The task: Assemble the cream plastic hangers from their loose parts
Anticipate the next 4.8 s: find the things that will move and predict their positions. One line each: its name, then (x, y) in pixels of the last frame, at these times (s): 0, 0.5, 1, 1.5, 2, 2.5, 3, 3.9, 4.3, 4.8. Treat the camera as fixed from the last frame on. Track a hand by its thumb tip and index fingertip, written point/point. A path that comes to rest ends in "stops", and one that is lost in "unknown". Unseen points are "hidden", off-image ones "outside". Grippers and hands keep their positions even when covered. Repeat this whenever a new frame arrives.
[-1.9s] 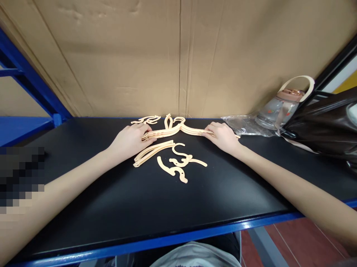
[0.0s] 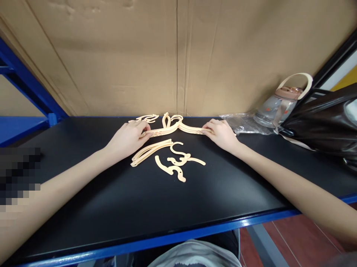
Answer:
cream plastic hanger hook: (173, 149) (173, 149) (173, 149) (173, 149) (173, 149) (173, 149) (181, 151) (187, 137) (196, 125) (190, 132)
bunch of cream hanger arms: (150, 151) (150, 151) (150, 151) (150, 151) (150, 151) (150, 149) (150, 147) (154, 145) (158, 145) (167, 148)
left hand: (151, 133)/(148, 134) (149, 132)/(147, 135) (147, 139)/(138, 134) (145, 139)/(132, 139) (147, 139)/(134, 137) (174, 159)/(172, 153) (178, 164)/(180, 161) (160, 146)/(157, 145) (157, 146)/(152, 147) (164, 146)/(164, 148)
right hand: (203, 130)/(203, 132) (202, 128)/(202, 132) (208, 134)/(210, 131) (209, 134)/(215, 134) (209, 134)/(215, 133) (187, 154)/(186, 144) (187, 150)/(189, 152) (192, 141)/(196, 143) (199, 130)/(196, 139) (194, 135)/(192, 145)

